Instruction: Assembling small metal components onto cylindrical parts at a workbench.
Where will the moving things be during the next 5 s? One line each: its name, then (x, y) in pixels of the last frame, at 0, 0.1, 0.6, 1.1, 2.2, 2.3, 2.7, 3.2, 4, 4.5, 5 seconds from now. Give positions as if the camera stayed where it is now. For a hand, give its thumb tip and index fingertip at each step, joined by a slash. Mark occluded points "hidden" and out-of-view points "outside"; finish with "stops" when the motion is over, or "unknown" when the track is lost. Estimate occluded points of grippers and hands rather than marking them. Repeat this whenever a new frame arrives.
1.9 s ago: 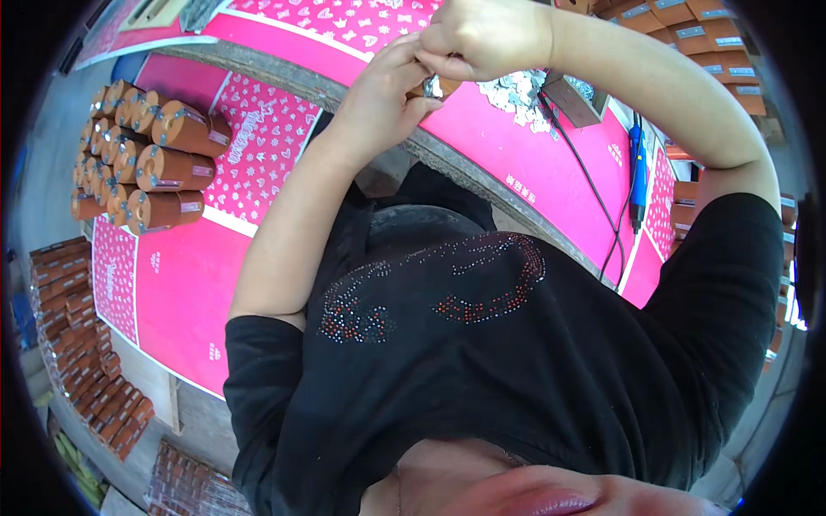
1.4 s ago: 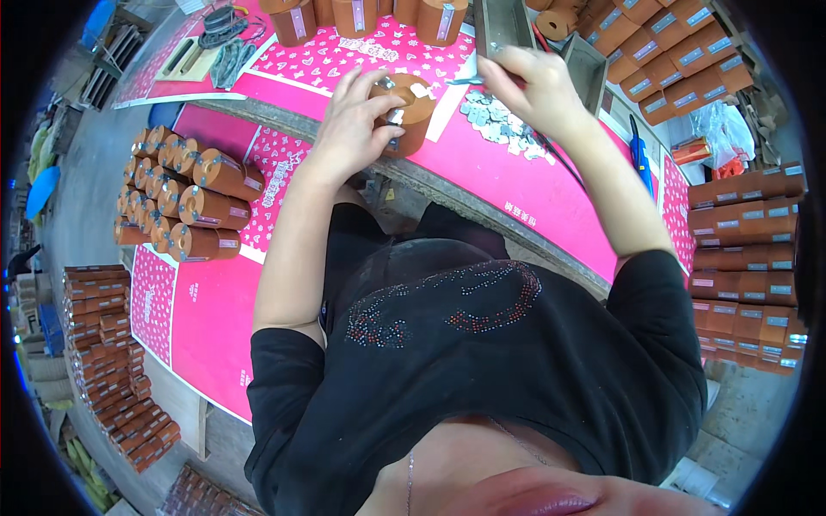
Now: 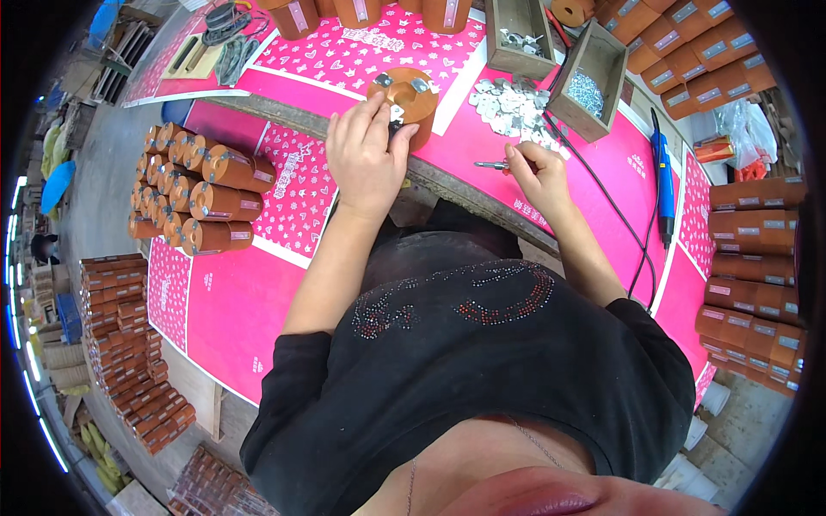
brown cylinder with metal clips: (405, 106) (404, 104) (399, 95) (372, 86) (372, 85) (372, 84) (376, 84) (409, 106) (405, 102) (436, 95) (423, 97)
red-handled pliers: (506, 165) (501, 166) (510, 169) (511, 174) (507, 171) (506, 164) (427, 55) (438, 71) hidden hidden hidden
left hand: (415, 129)/(390, 107) (414, 123)/(391, 108) (422, 112)/(398, 91) (403, 89)/(380, 72) (398, 91)/(386, 75) (398, 91)/(386, 75) (399, 92)/(377, 79) (423, 123)/(417, 96) (428, 105)/(419, 95) (443, 111)/(442, 102) (446, 129)/(431, 100)
right hand: (506, 150)/(508, 160) (502, 151)/(504, 160) (510, 155)/(511, 164) (510, 159)/(512, 171) (505, 156)/(507, 164) (505, 150)/(505, 158) (412, 47)/(422, 47) (425, 75)/(432, 66) (419, 93)/(414, 80) (421, 92)/(469, 83) (430, 104)/(454, 89)

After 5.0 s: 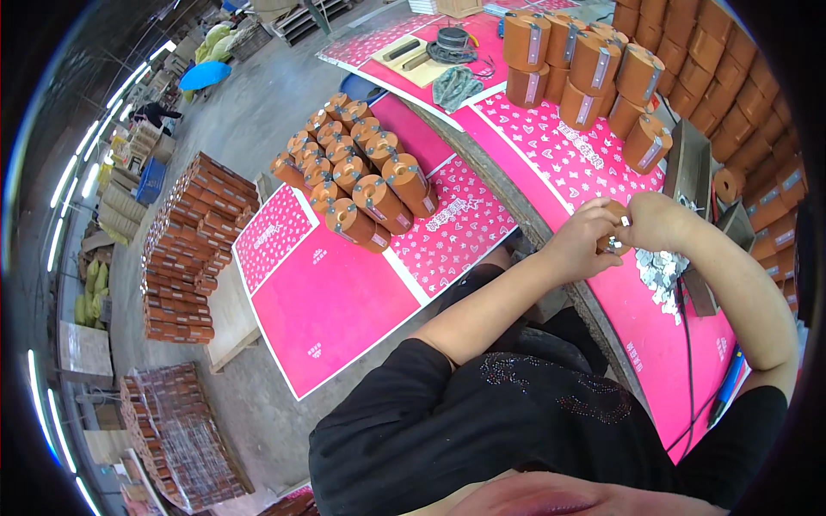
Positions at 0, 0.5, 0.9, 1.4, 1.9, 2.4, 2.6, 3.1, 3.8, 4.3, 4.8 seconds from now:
brown cylinder with metal clips: (616, 228) (606, 236) (601, 241) (607, 238) (611, 234) (621, 233) (621, 233) (609, 236) (607, 230) (604, 233) (614, 234)
red-handled pliers: hidden hidden hidden (627, 226) (643, 211) (661, 246) (659, 263) (649, 234) (632, 234) hidden hidden
left hand: (616, 262)/(619, 234) (612, 253)/(612, 228) (612, 254)/(610, 232) (612, 251)/(613, 227) (622, 257)/(619, 229) (625, 262)/(623, 250) (623, 275)/(623, 271) (608, 242)/(607, 215) (611, 250)/(612, 224) (619, 247)/(613, 231) (616, 234)/(612, 226)
right hand: (619, 239)/(637, 233) (608, 236)/(619, 226) (614, 241)/(622, 226) (624, 240)/(622, 218) (635, 235)/(645, 222) (649, 272)/(641, 250) (652, 278)/(645, 261) (644, 244)/(647, 224) (628, 244)/(629, 226) (624, 243)/(628, 226) (620, 237)/(642, 224)

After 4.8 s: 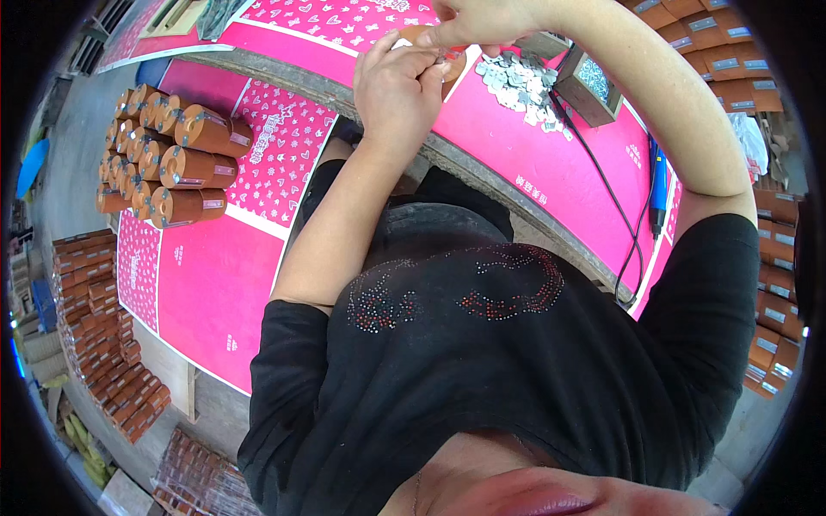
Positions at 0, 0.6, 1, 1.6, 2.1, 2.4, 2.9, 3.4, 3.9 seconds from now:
brown cylinder with metal clips: (436, 64) (433, 61) (431, 62) (423, 58) (424, 61) (427, 56) (439, 47) (433, 50) (428, 61)
red-handled pliers: hidden hidden hidden hidden (454, 49) (512, 54) (525, 97) (496, 114) (490, 122)
left hand: (440, 64)/(431, 58) (448, 85)/(436, 56) (451, 83)/(438, 58) (451, 81)/(440, 56) (451, 82)/(440, 57) (453, 83)/(443, 57) (456, 82)/(458, 66) (454, 85)/(451, 72) (438, 100)/(423, 57)
right hand: (435, 60)/(467, 38) (428, 52)/(462, 42) (430, 59)/(456, 49) (448, 68)/(445, 56) (467, 58)/(469, 39) (502, 69)/(506, 41) (510, 101)/(515, 85) (483, 121)/(487, 104) (481, 129)/(485, 116)

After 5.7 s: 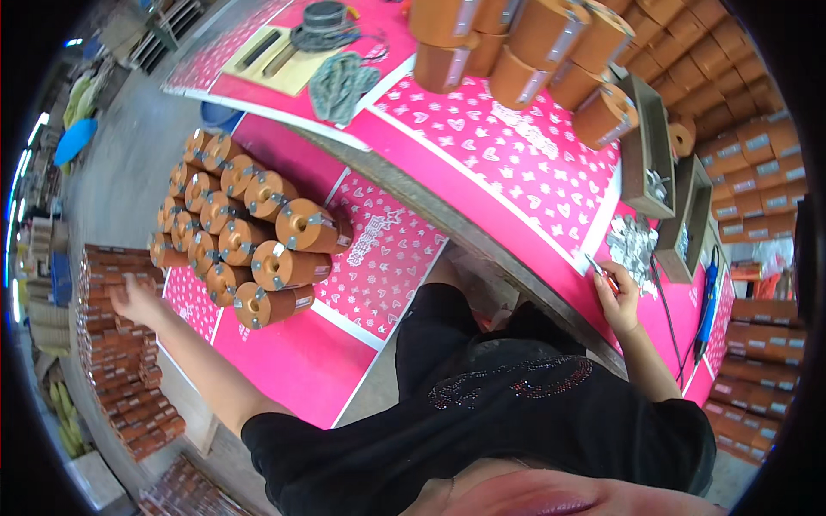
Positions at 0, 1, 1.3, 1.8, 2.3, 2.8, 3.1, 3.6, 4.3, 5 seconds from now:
red-handled pliers: (604, 275) (593, 267) (609, 251) stops
brown cylinder with metal clips: (604, 116) (587, 117) (569, 214) (575, 242) (574, 241) (576, 242) (581, 242) (559, 222) (563, 231) (580, 237)
left hand: (117, 293)/(105, 297) (598, 136)/(593, 107) (575, 249)/(578, 215) (583, 252)/(585, 216) (581, 254)/(581, 217) (577, 263)/(584, 240) (603, 269)/(596, 244) (577, 252)/(567, 221) (575, 250)/(583, 227) (582, 260)/(590, 236)
right hand: (591, 276)/(595, 265) (585, 268)/(587, 259) (609, 256)/(603, 249) (609, 250)/(602, 243) stops

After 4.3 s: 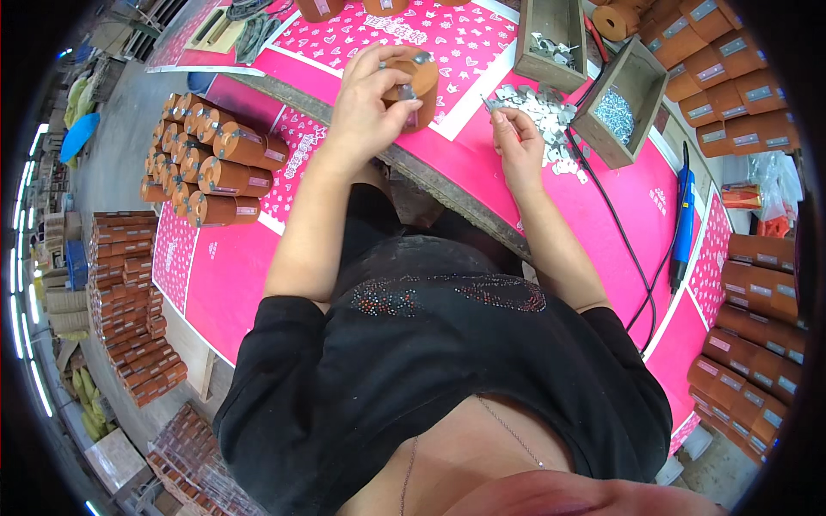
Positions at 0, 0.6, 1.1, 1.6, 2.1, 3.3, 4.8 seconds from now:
red-handled pliers: (496, 112) (495, 114) (494, 113) (507, 109) (474, 75) hidden (483, 141)
brown cylinder with metal clips: (407, 90) (431, 94) (434, 94) (435, 88) (433, 87) (430, 84) (163, 219)
left hand: (413, 102)/(409, 76) (424, 111)/(421, 83) (440, 110)/(434, 92) (437, 106)/(437, 90) (444, 104)/(444, 85) (446, 105)/(442, 95) (168, 212)/(159, 219)
right hand: (496, 114)/(491, 112) (493, 114)/(490, 115) (492, 114)/(491, 115) (491, 108)/(499, 98) (458, 84)/(462, 68) (467, 77)/(468, 75) (470, 143)/(480, 137)

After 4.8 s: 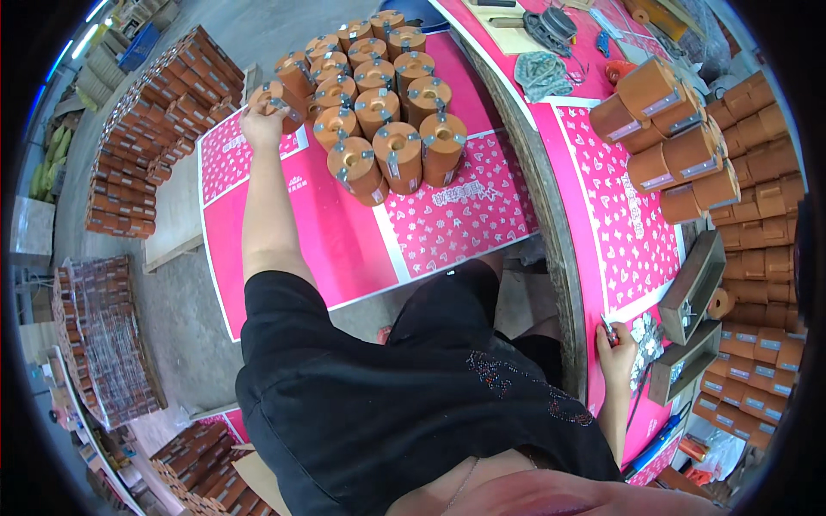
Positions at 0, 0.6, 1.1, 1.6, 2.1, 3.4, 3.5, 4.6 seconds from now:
red-handled pliers: (610, 333) (616, 327) (611, 337) (611, 330) (655, 339) (659, 353) (659, 352) (655, 343)
brown cylinder with metal clips: (276, 107) (300, 94) hidden hidden hidden hidden hidden hidden
brown cylinder with metal clips: (649, 88) (649, 88) (649, 88) (650, 90) (632, 311) (634, 328) stops
left hand: (288, 107)/(271, 102) (309, 100)/(294, 88) outside (649, 97)/(650, 65) (617, 333)/(630, 308) (620, 347)/(634, 332) stops
right hand: (603, 328)/(610, 328) (608, 320)/(613, 324) (601, 330)/(610, 330) (604, 323)/(610, 324) (651, 344)/(652, 332) (653, 342)/(653, 338) (651, 342)/(652, 338) (642, 351)/(641, 338)

